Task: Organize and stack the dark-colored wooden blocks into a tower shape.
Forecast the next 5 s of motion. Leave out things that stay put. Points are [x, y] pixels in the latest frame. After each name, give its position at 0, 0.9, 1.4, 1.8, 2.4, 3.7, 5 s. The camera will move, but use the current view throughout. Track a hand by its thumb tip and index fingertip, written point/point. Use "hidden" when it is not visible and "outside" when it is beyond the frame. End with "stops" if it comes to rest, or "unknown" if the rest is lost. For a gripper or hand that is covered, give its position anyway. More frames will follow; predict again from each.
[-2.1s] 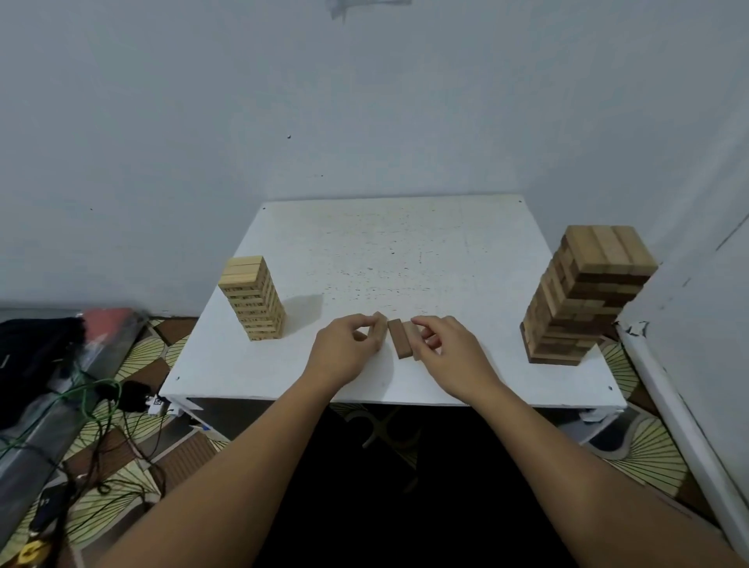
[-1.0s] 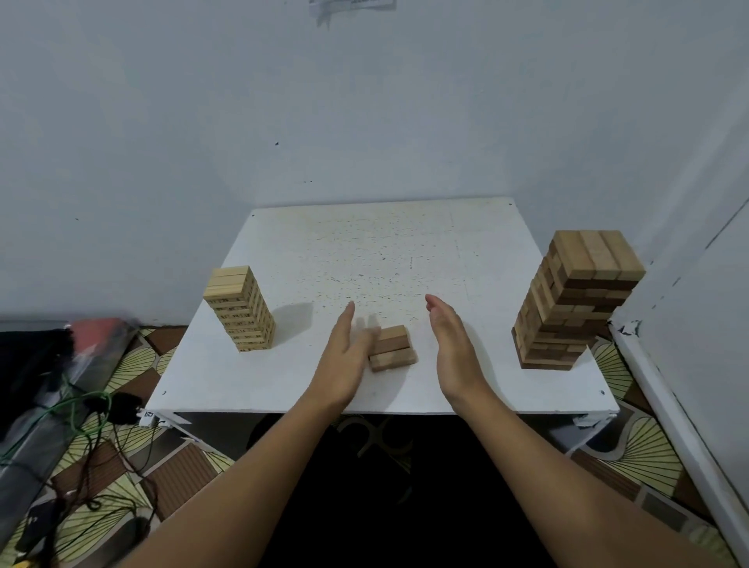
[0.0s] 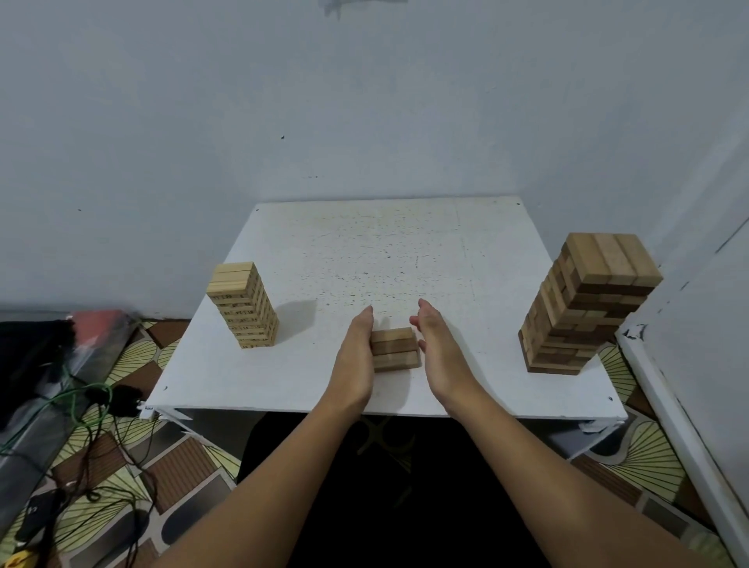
row of three wooden blocks: [394, 349] [395, 349] [396, 345] [387, 264] [556, 220] [613, 248] [608, 247]
left hand: [374, 319]/[397, 320] [381, 375]/[373, 327] [381, 368]/[378, 326] [368, 298]/[363, 245] [531, 244]/[523, 198] [602, 270]/[584, 226] [556, 223]/[552, 235]
right hand: [415, 307]/[413, 299] [412, 366]/[405, 318] [414, 364]/[403, 321] [410, 289]/[399, 231] [588, 245]/[573, 181] [641, 276]/[634, 215] [730, 231]/[635, 234]

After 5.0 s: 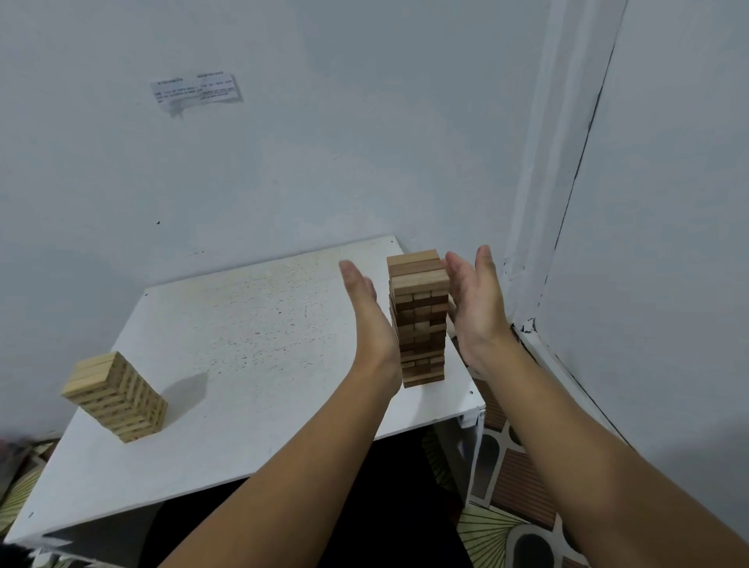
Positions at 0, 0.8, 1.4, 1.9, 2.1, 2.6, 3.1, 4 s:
row of three wooden blocks: [418, 271] [418, 271] [418, 271] [418, 271] [418, 271] [415, 272] [415, 271] [378, 256]
tall dark wooden block tower: [420, 324] [420, 324] [420, 324] [420, 324] [420, 324] [418, 320] [418, 320] [384, 300]
left hand: [352, 264]/[377, 270] [359, 306]/[378, 317] [377, 313]/[419, 322] [420, 396]/[392, 338] [423, 389]/[397, 337] [426, 384]/[403, 341] [424, 382]/[405, 345] [393, 359]/[379, 327]
right hand: [474, 245]/[441, 255] [468, 289]/[428, 300] [465, 308]/[420, 316] [436, 380]/[433, 328] [437, 382]/[430, 330] [436, 390]/[428, 334] [432, 387]/[421, 345] [401, 361]/[393, 328]

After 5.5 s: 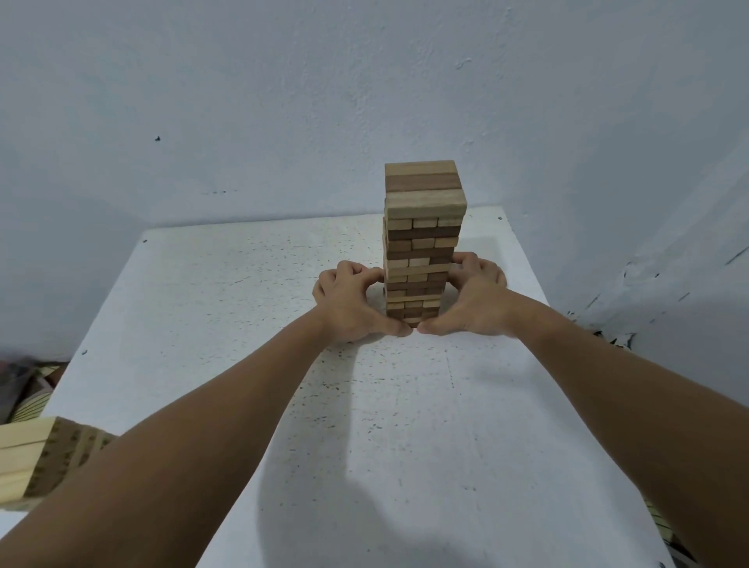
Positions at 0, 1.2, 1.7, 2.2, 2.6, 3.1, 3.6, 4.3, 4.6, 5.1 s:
small light wooden block tower: [49, 459] [49, 459] [49, 459] [49, 459] [77, 466] [68, 472] [68, 469] [27, 490] [54, 472] [123, 405]
left hand: [412, 327]/[399, 281] outside/[258, 496] outside [71, 551]/[86, 434] [97, 524]/[105, 438] [103, 514]/[94, 460] [108, 519]/[120, 436] [88, 530]/[116, 458] [105, 513]/[130, 442] [163, 449]/[184, 389]
right hand: [420, 330]/[419, 277] [325, 492]/[337, 418] [128, 555]/[164, 434] [120, 527]/[143, 427] [124, 517]/[140, 441] [119, 518]/[135, 444] [104, 522]/[132, 441] [94, 522]/[82, 474] [104, 511]/[111, 464] [161, 448]/[172, 406]

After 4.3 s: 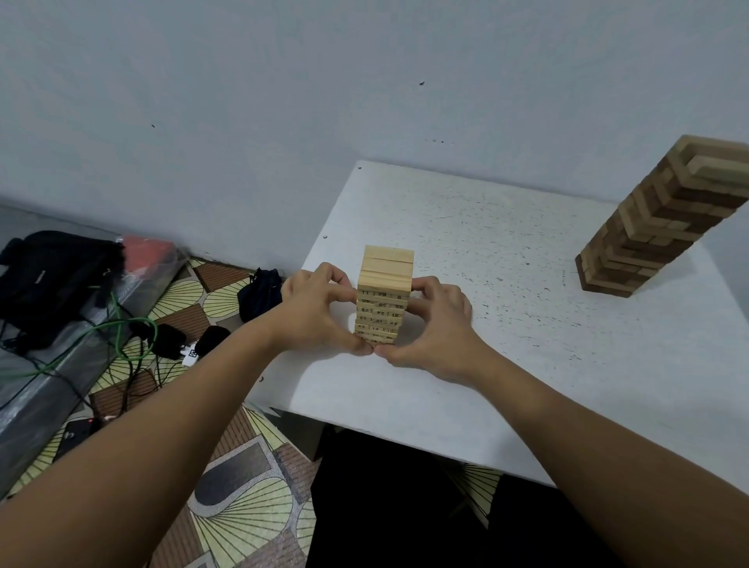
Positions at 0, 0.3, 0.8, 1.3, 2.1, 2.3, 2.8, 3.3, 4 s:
small light wooden block tower: [383, 296] [389, 293] [432, 265] [474, 220] [482, 210] stops
left hand: [377, 348]/[374, 313] [381, 343]/[375, 307] [417, 315]/[412, 283] [454, 270]/[449, 245] [450, 252]/[438, 203] [431, 195]/[419, 195] [452, 182]/[491, 205] [451, 167]/[462, 197] [454, 158]/[461, 184]
right hand: [373, 347]/[382, 307] [378, 343]/[389, 311] [414, 315]/[436, 284] [454, 271]/[480, 241] [478, 258]/[495, 208] [515, 219]/[502, 213] [508, 206]/[469, 199] [515, 212]/[480, 205] [522, 200]/[479, 195]

